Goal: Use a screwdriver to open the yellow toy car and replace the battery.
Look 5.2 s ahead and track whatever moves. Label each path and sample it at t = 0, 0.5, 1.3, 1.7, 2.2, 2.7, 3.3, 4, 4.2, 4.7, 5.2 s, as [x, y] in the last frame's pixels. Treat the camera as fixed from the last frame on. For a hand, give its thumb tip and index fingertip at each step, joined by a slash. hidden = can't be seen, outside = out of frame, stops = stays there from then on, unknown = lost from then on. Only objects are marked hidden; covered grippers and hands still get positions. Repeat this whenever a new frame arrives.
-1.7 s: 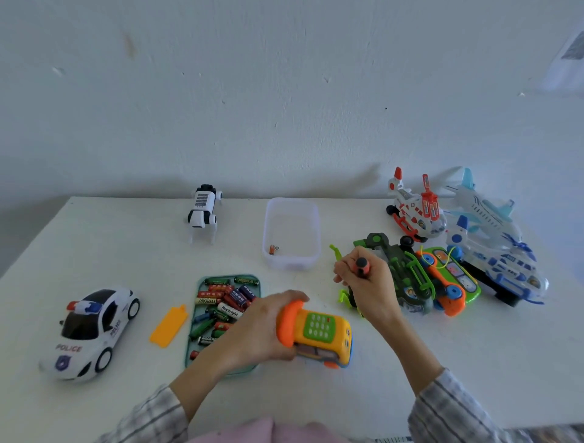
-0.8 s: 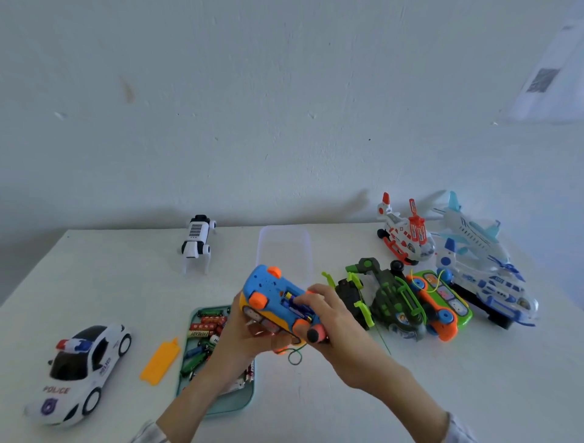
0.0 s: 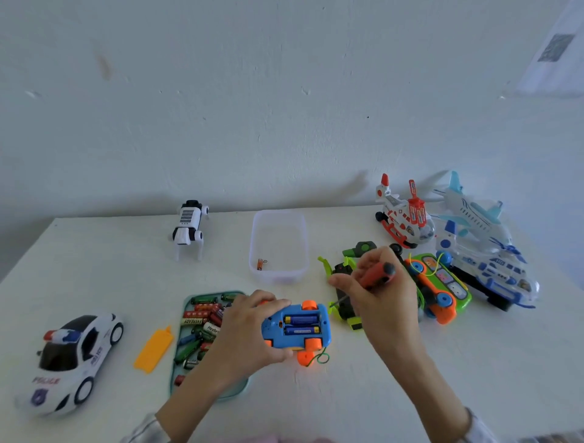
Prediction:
yellow toy phone car: [297, 327] [302, 330] [303, 327] [302, 327] [301, 327] [302, 324] [306, 326] [292, 322] [291, 315] [291, 306] [307, 317]
red-handled screwdriver: [365, 282] [348, 299] [360, 299] [365, 286] [375, 297] [365, 299] [329, 294] [340, 299] [340, 300] [339, 306] [337, 273]
blue battery: [302, 330] [307, 332] [307, 330] [307, 328] [305, 328] [305, 326] [301, 331] [266, 253] stops
blue battery: [302, 320] [307, 320] [312, 319] [311, 317] [311, 316] hidden hidden [304, 314] [304, 309] [302, 307] [314, 326]
left hand: [292, 353]/[293, 299] [299, 355]/[294, 304] [318, 345]/[311, 315] [317, 346]/[311, 314] [316, 346]/[311, 314] [317, 346]/[314, 321] [325, 340]/[308, 326] [273, 252]/[268, 254] [280, 265]/[268, 246] [318, 342]/[261, 272] [309, 364]/[290, 266]
right hand: [328, 275]/[360, 274] [325, 281]/[352, 282] [355, 278]/[369, 292] [358, 261]/[374, 270] [377, 280]/[392, 289] [362, 279]/[377, 293] [311, 296]/[319, 304] [323, 294]/[329, 306] [324, 296]/[330, 307] [317, 301]/[328, 315] [320, 258]/[339, 256]

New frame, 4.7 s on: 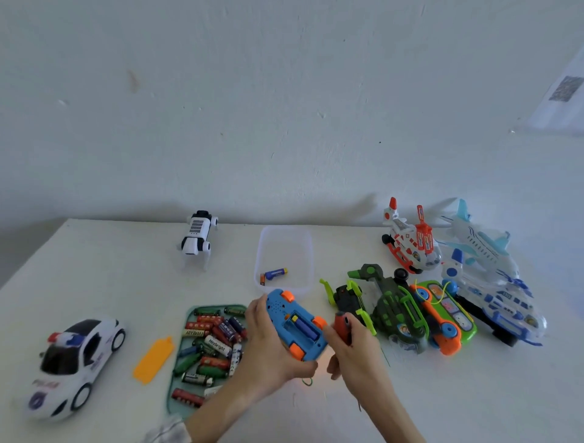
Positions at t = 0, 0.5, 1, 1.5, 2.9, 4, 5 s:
yellow toy phone car: [295, 326] [310, 339] [318, 346] [309, 337] [130, 334] [127, 348] [137, 348]
red-handled screwdriver: [343, 331] [342, 301] [340, 288] [355, 276] [237, 312] [271, 334] [271, 334]
blue battery: [305, 327] [316, 348] [323, 356] [314, 345] [265, 282] stops
left hand: [319, 366]/[267, 289] [310, 389]/[297, 285] [325, 394]/[312, 291] [318, 382]/[295, 284] [162, 377]/[105, 294] [154, 394]/[101, 310] [166, 394]/[110, 306]
right hand: [321, 323]/[332, 338] [328, 281]/[348, 281] [332, 271]/[341, 270] [342, 261]/[350, 279] [256, 312]/[250, 302] [231, 380]/[233, 339] [234, 309]/[237, 302]

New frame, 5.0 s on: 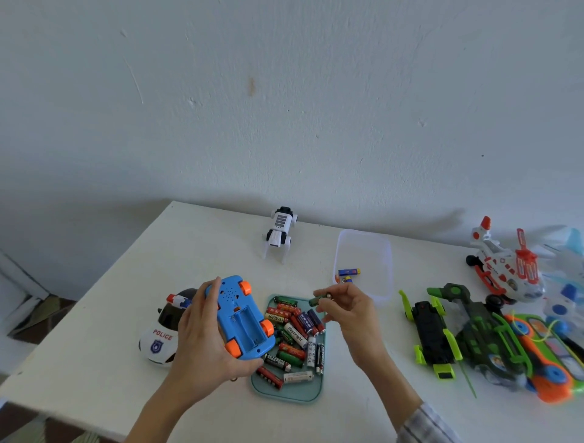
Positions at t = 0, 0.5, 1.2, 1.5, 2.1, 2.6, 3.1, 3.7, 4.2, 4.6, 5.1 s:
yellow toy phone car: [241, 319] [263, 319] [272, 323] [256, 314] [232, 318] [233, 318] [240, 315] [245, 307] [242, 312] [238, 319] [159, 318]
green battery: [319, 300] [318, 309] [284, 338] [270, 333] [243, 324] [243, 324] [250, 324] [251, 321] [253, 319] [246, 321] [173, 320]
green battery: [286, 301] [286, 301] [286, 301] [286, 301] [286, 301] [282, 301] [289, 281] [257, 312] [241, 323] [234, 325] [158, 329]
left hand: [264, 364]/[219, 278] [286, 368]/[246, 276] [293, 375]/[270, 281] [281, 371]/[253, 279] [253, 362]/[210, 273] [256, 361]/[212, 271] [259, 361]/[214, 266] [269, 351]/[228, 258] [264, 359]/[220, 259] [256, 365]/[208, 263] [193, 357]/[124, 270]
right hand: [321, 302]/[323, 295] [328, 297]/[332, 297] [274, 313]/[277, 316] [265, 325]/[266, 321] [302, 294]/[296, 289] [293, 298]/[293, 298] [291, 281]/[281, 263] [263, 316]/[256, 311] [236, 342]/[239, 297] [230, 345]/[240, 275] [226, 300]/[221, 294]

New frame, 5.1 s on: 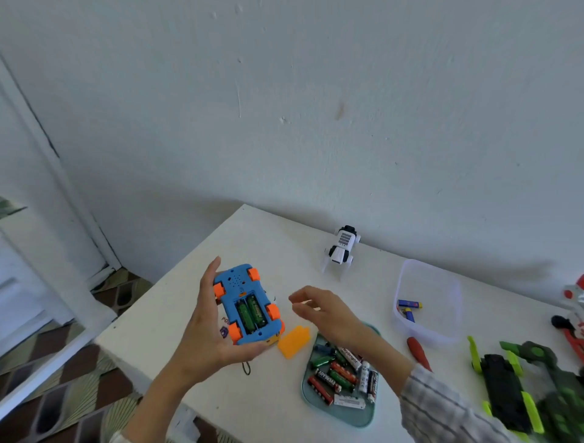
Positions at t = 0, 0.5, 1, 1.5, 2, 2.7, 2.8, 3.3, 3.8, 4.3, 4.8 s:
yellow toy phone car: [247, 306] [272, 324] [315, 333] [366, 337] [371, 336] [370, 337] [371, 338] [372, 334] [368, 332] [373, 319] [342, 302]
yellow battery cover: [294, 341] [327, 325] [366, 308] [385, 346] [381, 354] [380, 354] [381, 355] [379, 354] [372, 348] [378, 332] [345, 313]
green battery: [256, 311] [281, 334] [323, 345] hidden hidden hidden hidden hidden hidden hidden hidden
green battery: [245, 316] [270, 339] [313, 346] [363, 349] hidden hidden hidden hidden hidden hidden hidden
left hand: [272, 348]/[224, 258] [287, 376]/[255, 273] [324, 386]/[303, 276] [373, 401]/[358, 274] [379, 401]/[365, 273] [377, 400]/[365, 276] [377, 401]/[365, 275] [381, 398]/[367, 271] [377, 395]/[363, 269] [383, 377]/[360, 252] [351, 361]/[330, 242]
right hand: [293, 304]/[288, 298] [306, 328]/[297, 331] [371, 311]/[366, 297] [378, 331]/[374, 317] [372, 332]/[356, 318] [372, 328]/[354, 315] [373, 328]/[354, 316] [371, 327]/[353, 316] [360, 332]/[349, 318] [370, 315]/[386, 269] [339, 303]/[366, 272]

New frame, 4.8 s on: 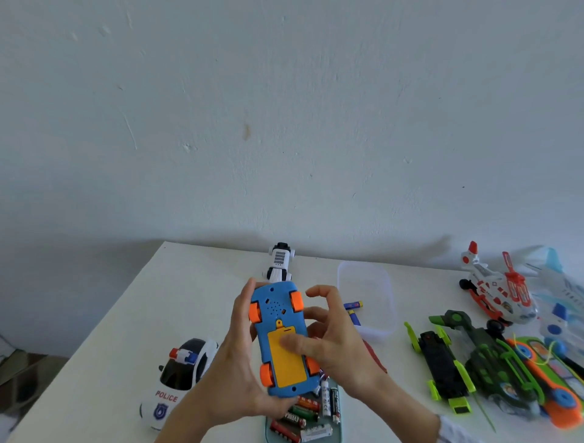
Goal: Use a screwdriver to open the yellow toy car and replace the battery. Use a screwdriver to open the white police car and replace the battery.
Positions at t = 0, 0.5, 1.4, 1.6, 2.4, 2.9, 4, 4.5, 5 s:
yellow toy phone car: [283, 340] [235, 319] [236, 265] [236, 266] [245, 266] stops
red-handled screwdriver: [375, 358] [375, 358] [375, 358] [375, 358] [375, 358] [375, 358] [375, 358] [370, 353] [468, 321]
white police car: [178, 382] [178, 382] [178, 382] [178, 382] [178, 382] [191, 381] [309, 357] [352, 380] [388, 396]
black battery cover: hidden hidden hidden hidden hidden hidden [324, 388] [340, 390] [374, 402]
left hand: [304, 402]/[256, 282] [227, 293]/[242, 308] [233, 251]/[226, 250] [234, 249]/[234, 261] [214, 309]/[212, 287] [209, 377]/[184, 320] [344, 359]/[299, 327] [367, 420]/[357, 345] [396, 440]/[385, 379]
right hand: [281, 341]/[302, 296] [237, 338]/[236, 284] [224, 372]/[242, 309] [224, 371]/[241, 309] [225, 369]/[244, 309] [236, 350]/[245, 317] [331, 419]/[328, 369] [375, 360]/[374, 348] [459, 320]/[478, 286]

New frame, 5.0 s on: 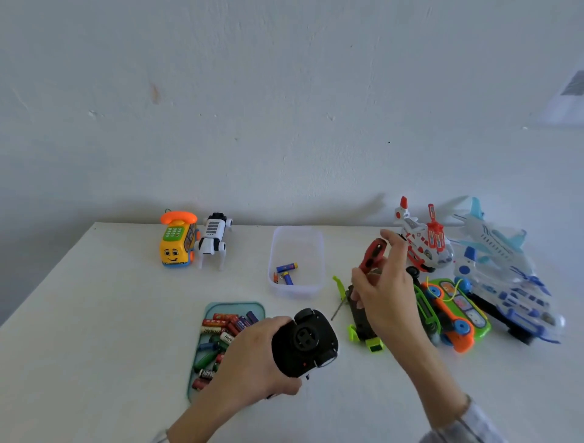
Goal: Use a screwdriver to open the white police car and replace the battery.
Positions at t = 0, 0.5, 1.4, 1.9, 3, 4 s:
red-handled screwdriver: [364, 268] [343, 297] [335, 295] [358, 302] [349, 324] [353, 321]
white police car: [301, 345] [314, 344] [316, 347] [325, 349] [320, 352] [320, 349]
black battery cover: [285, 352] [299, 345] [302, 348] [308, 351] [246, 312] [167, 340]
left hand: [301, 382]/[299, 330] [322, 374]/[302, 317] [324, 373]/[306, 320] [327, 377]/[313, 327] [264, 313]/[257, 298] [330, 376]/[308, 310]
right hand: [357, 268]/[373, 233] [328, 301]/[343, 276] [325, 297]/[330, 269] [350, 294]/[367, 272] [352, 316]/[374, 308] [354, 314]/[378, 303]

